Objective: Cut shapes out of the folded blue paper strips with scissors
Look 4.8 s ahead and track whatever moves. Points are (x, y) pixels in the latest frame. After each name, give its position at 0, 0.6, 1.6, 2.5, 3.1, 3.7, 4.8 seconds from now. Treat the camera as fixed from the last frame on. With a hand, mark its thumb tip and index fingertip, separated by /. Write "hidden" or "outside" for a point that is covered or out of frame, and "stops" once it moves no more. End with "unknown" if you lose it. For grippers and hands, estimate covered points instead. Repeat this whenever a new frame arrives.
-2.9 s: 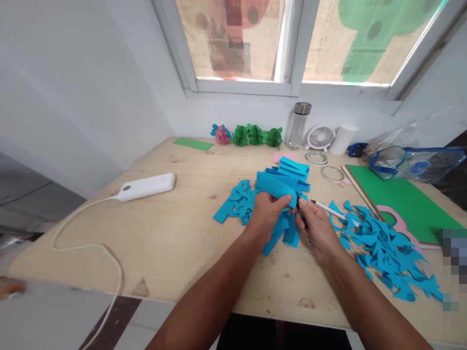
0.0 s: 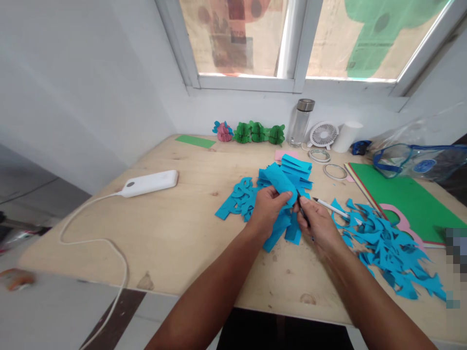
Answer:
folded blue paper strip: (281, 184) (283, 180) (285, 181) (288, 181) (291, 183) stops

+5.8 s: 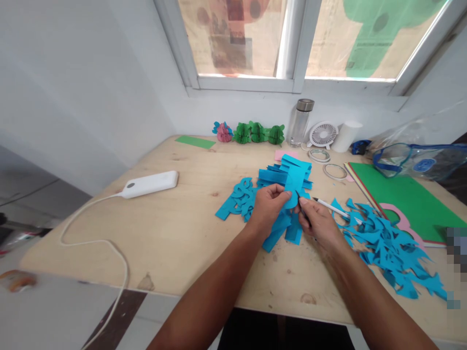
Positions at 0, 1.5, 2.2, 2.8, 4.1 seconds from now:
black scissors: (303, 211) (304, 211) (306, 207) (311, 213) (313, 221)
right hand: (300, 197)/(296, 214) (299, 198)/(297, 214) (303, 197)/(299, 212) (308, 196)/(308, 217) (302, 197)/(297, 213)

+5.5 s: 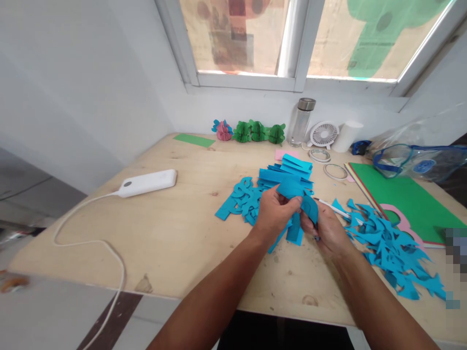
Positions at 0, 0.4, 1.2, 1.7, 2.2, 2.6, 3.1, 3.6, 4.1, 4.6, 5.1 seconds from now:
right hand: (304, 200)/(302, 217) (304, 201)/(307, 222) (303, 203)/(307, 221) (304, 202)/(308, 222) (304, 202)/(308, 223) (305, 202)/(308, 222) (304, 203)/(307, 222) (305, 202)/(307, 223) (307, 200)/(308, 224) (306, 201)/(307, 221) (307, 199)/(305, 218)

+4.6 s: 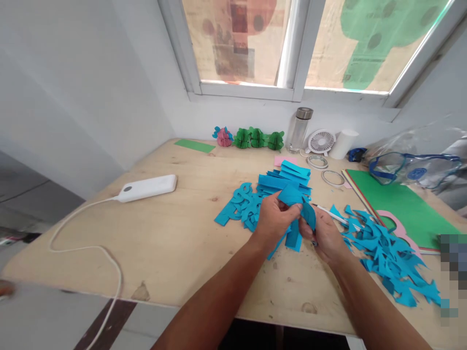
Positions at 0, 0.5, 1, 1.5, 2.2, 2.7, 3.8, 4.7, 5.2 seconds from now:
black scissors: (313, 233) (313, 233) (312, 231) (312, 230) (310, 228) (308, 224) (305, 220) (302, 217) (302, 215)
left hand: (303, 206)/(297, 208) (303, 207)/(295, 208) (299, 201)/(298, 204) (299, 202)/(296, 207) (301, 202)/(298, 205) (299, 199)/(297, 205) (299, 201)/(291, 209) (298, 201)/(290, 210) (298, 197)/(290, 210)

